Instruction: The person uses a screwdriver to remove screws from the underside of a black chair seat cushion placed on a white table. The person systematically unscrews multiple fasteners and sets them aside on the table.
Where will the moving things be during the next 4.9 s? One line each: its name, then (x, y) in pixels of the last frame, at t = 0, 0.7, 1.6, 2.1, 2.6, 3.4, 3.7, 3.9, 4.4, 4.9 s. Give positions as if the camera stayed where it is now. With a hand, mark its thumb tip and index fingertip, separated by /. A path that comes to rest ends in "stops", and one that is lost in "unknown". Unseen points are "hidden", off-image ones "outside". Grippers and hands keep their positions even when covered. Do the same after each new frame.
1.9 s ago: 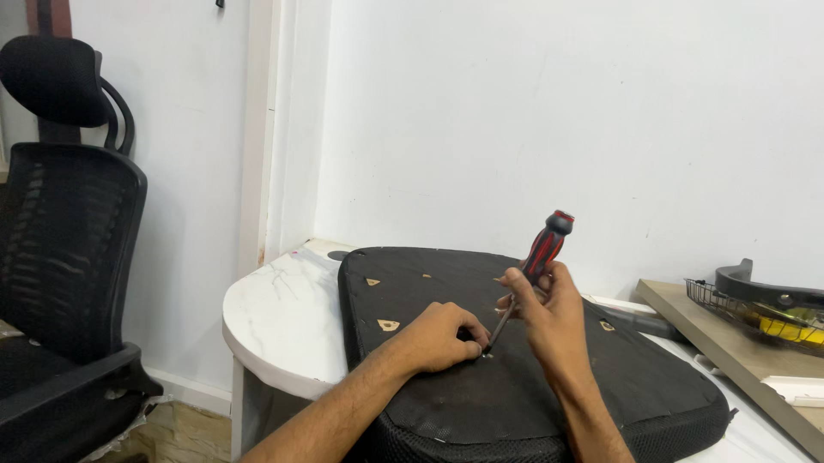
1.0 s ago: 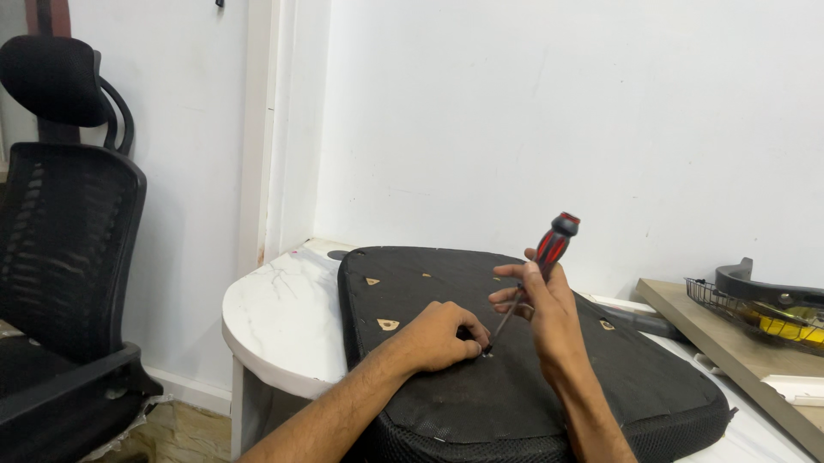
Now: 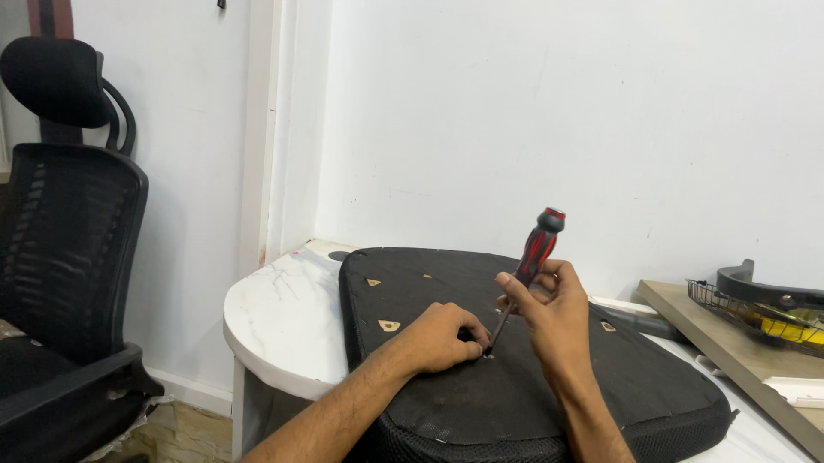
right hand: (509, 278)/(527, 270) (511, 276)/(524, 270) (526, 268)/(517, 262) (510, 275)/(518, 264) (512, 276)/(521, 261) (536, 266)/(530, 255) (517, 274)/(524, 273) (510, 274)/(516, 268) (519, 277)/(540, 270) (521, 278)/(525, 260)

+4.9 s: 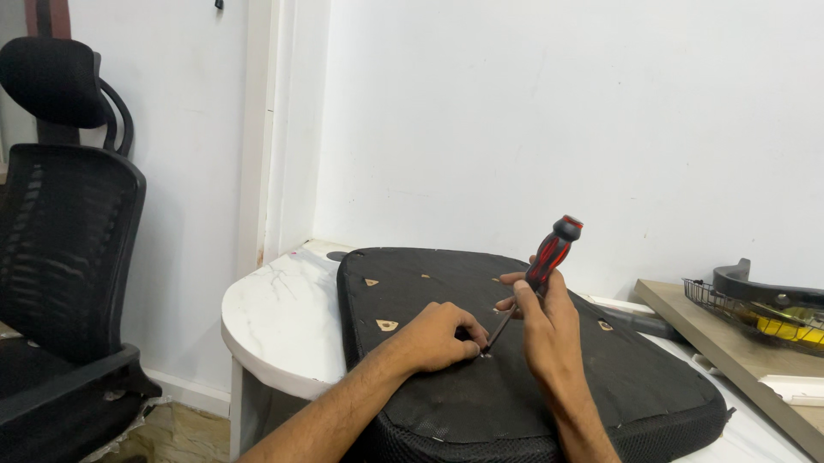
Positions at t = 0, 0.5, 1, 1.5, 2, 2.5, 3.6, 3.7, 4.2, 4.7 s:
red and black screwdriver: (541, 269) (534, 267) (535, 268) (561, 283) (540, 270) (559, 280) (566, 287) (556, 281) stops
right hand: (518, 278)/(523, 260) (518, 283)/(520, 268) (516, 286)/(540, 284) (544, 278)/(554, 275) (524, 283)/(544, 279) (530, 285)/(558, 285) (537, 289)/(558, 288) (541, 286)/(548, 275) (534, 290)/(564, 289) (541, 286)/(553, 272)

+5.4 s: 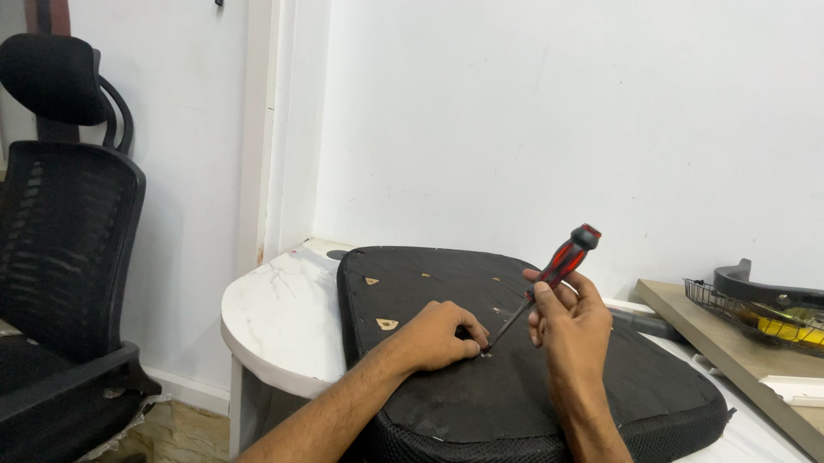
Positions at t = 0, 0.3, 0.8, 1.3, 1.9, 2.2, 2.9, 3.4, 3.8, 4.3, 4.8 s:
red and black screwdriver: (552, 273) (553, 273) (555, 275) (555, 274) (561, 279) (567, 283) (559, 276) (552, 273) (553, 272) (563, 282) (551, 272)
left hand: (476, 350)/(481, 345) (475, 349)/(481, 345) (476, 352)/(481, 347) (475, 350)/(481, 345) (475, 351)/(482, 347) (475, 351)/(482, 346) (441, 284)/(453, 275) (465, 345)/(476, 339) (472, 353)/(480, 345) (465, 351)/(482, 345) (463, 352)/(482, 345)
right hand: (540, 285)/(551, 270) (540, 284)/(550, 269) (537, 288)/(563, 283) (540, 284)/(548, 269) (538, 282)/(551, 273) (539, 285)/(566, 278) (537, 289)/(552, 282) (542, 287)/(548, 270) (539, 288)/(549, 277) (541, 286)/(562, 280) (540, 288)/(554, 276)

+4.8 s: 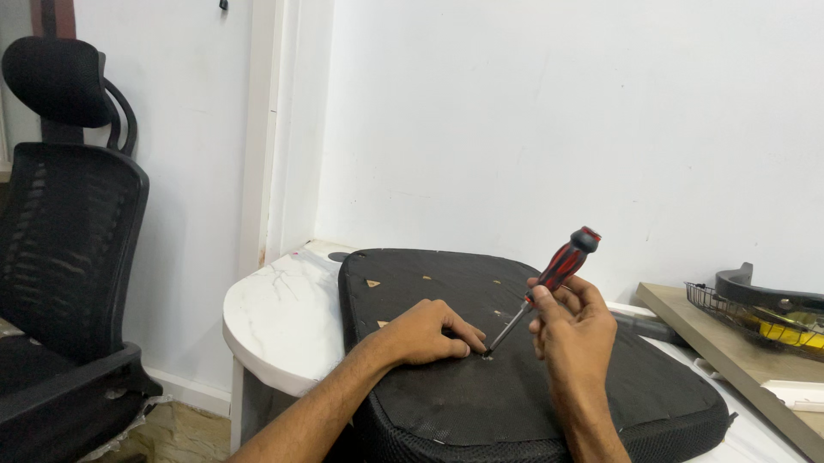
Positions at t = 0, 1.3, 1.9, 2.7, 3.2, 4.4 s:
red and black screwdriver: (552, 275) (567, 276) (650, 283) (743, 407) (771, 410) (666, 347)
black chair seat cushion: (516, 356) (516, 356) (516, 356) (516, 356) (516, 356) (477, 346)
small black screw: (488, 351) (487, 342) (572, 368) hidden hidden hidden
left hand: (464, 355)/(483, 348) (455, 347)/(480, 345) (455, 347)/(480, 344) (455, 349)/(480, 345) (451, 321)/(465, 321) (362, 318)/(348, 359)
right hand: (541, 291)/(556, 279) (545, 287)/(563, 281) (629, 288)/(644, 283) (720, 427)/(747, 435) (740, 422)/(765, 436) (649, 361)/(662, 363)

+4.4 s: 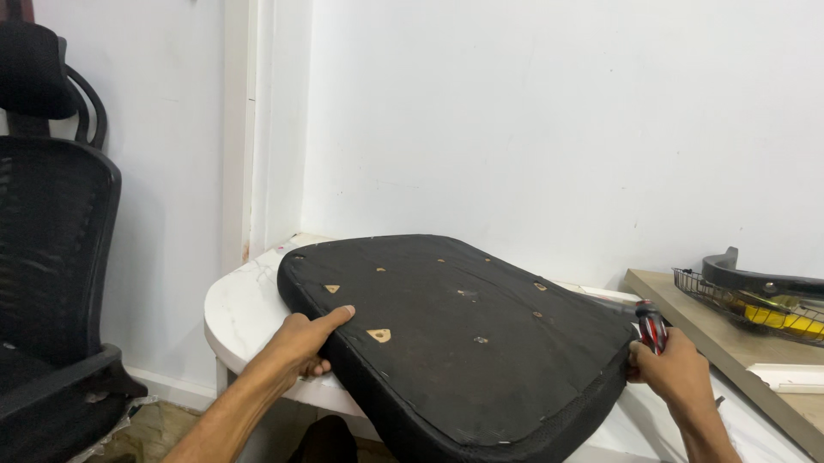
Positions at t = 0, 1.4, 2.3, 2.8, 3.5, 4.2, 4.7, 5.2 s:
red and black screwdriver: (653, 332) (484, 296) (571, 249) (542, 249) (496, 241) (496, 239) (503, 242) (496, 239)
black chair seat cushion: (466, 337) (491, 344) stops
left hand: (349, 311)/(335, 354) (475, 355)/(463, 341) (463, 350)/(460, 338) (463, 356)/(460, 345) (465, 356)/(454, 349) (463, 348)/(456, 348) (462, 346)/(457, 359) (464, 346)/(459, 350)
right hand: (636, 346)/(648, 348) (462, 319)/(484, 315) (547, 241)/(554, 244) (517, 247)/(524, 250) (482, 255)/(477, 242) (483, 257)/(490, 245) (491, 255)/(491, 234) (490, 254)/(481, 236)

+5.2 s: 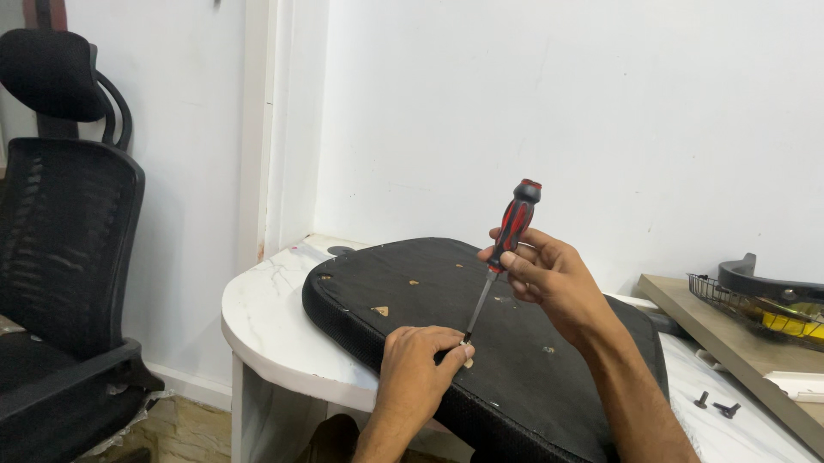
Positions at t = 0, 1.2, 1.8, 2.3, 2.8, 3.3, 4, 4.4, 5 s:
left hand: (473, 346)/(468, 351) (465, 365)/(464, 354) (472, 358)/(465, 356) (466, 358)/(469, 352) stops
right hand: (500, 256)/(491, 238) (503, 256)/(497, 236) (502, 259)/(502, 245) (494, 260)/(499, 244) (499, 260)/(503, 240) (500, 256)/(505, 235) (502, 256)/(510, 245) (498, 261)/(504, 237) (502, 264)/(501, 246)

